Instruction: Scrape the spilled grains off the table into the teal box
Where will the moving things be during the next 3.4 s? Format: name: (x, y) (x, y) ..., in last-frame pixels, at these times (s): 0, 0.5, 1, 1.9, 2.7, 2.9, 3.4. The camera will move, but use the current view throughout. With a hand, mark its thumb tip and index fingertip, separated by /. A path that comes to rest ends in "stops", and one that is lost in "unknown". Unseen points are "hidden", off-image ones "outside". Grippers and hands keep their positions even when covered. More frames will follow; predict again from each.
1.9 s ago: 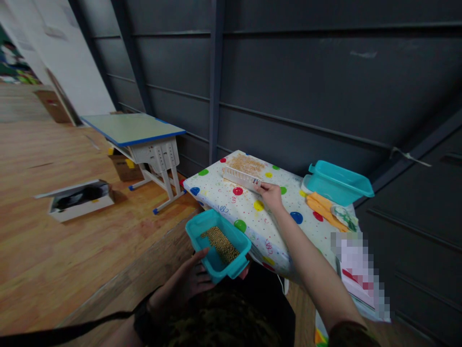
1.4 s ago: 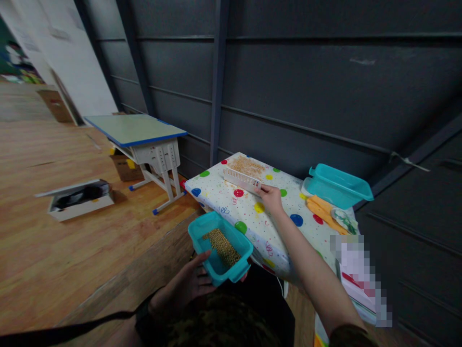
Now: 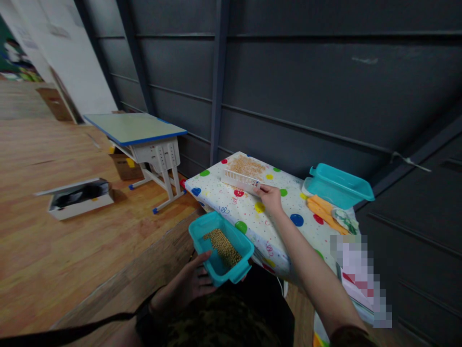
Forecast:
white slotted plastic scraper: (242, 181) (239, 181) (240, 182) (244, 182) (254, 218) (244, 227) (259, 205)
left hand: (209, 253)/(216, 256) (210, 253)/(214, 256) (208, 253)/(211, 254) (213, 252)/(217, 260) (219, 251)/(220, 257) (219, 250)/(220, 256) (215, 250)/(219, 254)
right hand: (252, 187)/(252, 186) (251, 188)/(250, 187) (251, 188)/(250, 186) (256, 188)/(256, 188) (272, 237)/(266, 230) (268, 250)/(256, 241) (275, 224)/(268, 218)

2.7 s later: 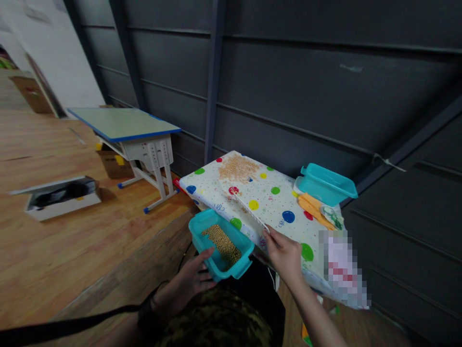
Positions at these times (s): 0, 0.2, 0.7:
white slotted plastic scraper: (249, 215) (240, 223) (254, 202)
right hand: (266, 232)/(260, 226) (262, 245)/(250, 236) (269, 220)/(262, 215)

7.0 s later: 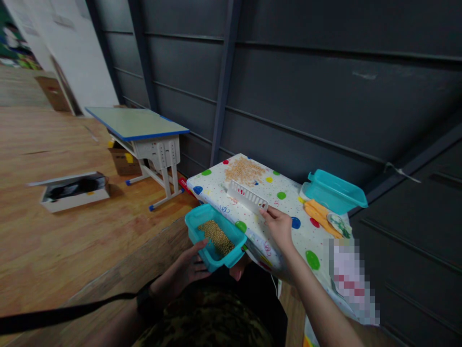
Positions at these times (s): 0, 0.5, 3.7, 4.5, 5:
white slotted plastic scraper: (247, 198) (241, 216) (239, 181) (239, 184) (253, 188)
right hand: (261, 208)/(259, 209) (259, 230)/(256, 227) (252, 189)/(251, 186) (252, 190)/(251, 188) (266, 193)/(267, 192)

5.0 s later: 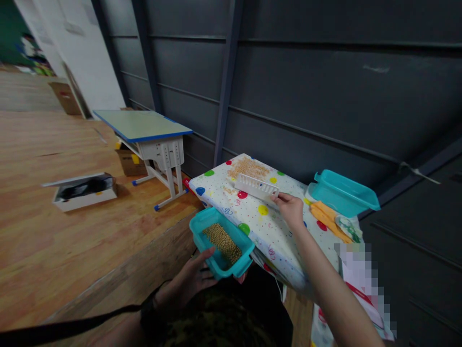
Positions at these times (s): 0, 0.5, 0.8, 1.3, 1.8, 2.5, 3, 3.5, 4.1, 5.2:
white slotted plastic scraper: (256, 189) (257, 196) (257, 195) (255, 196) (255, 198) (251, 206) (251, 211) (249, 208) hidden (249, 189)
right hand: (270, 195)/(271, 193) (271, 202)/(272, 202) (271, 203)/(272, 201) (269, 205)/(270, 206) (266, 210)/(269, 207) (264, 218)/(265, 211) (264, 226)/(260, 215) (262, 222)/(262, 213) unknown

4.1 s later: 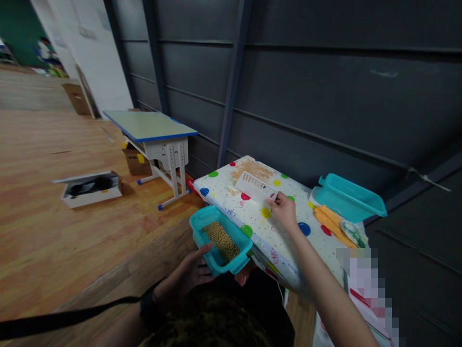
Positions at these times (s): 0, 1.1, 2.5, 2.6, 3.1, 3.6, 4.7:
white slotted plastic scraper: hidden (252, 191) (245, 191) (246, 187) (245, 195) (246, 197) (262, 200)

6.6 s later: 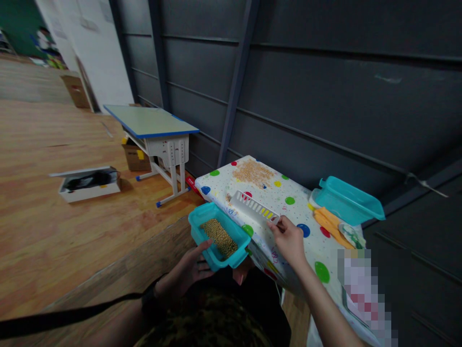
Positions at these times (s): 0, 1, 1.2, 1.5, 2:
white slotted plastic scraper: (254, 210) (249, 200) stops
right hand: (269, 220)/(274, 229) (262, 212)/(268, 220) stops

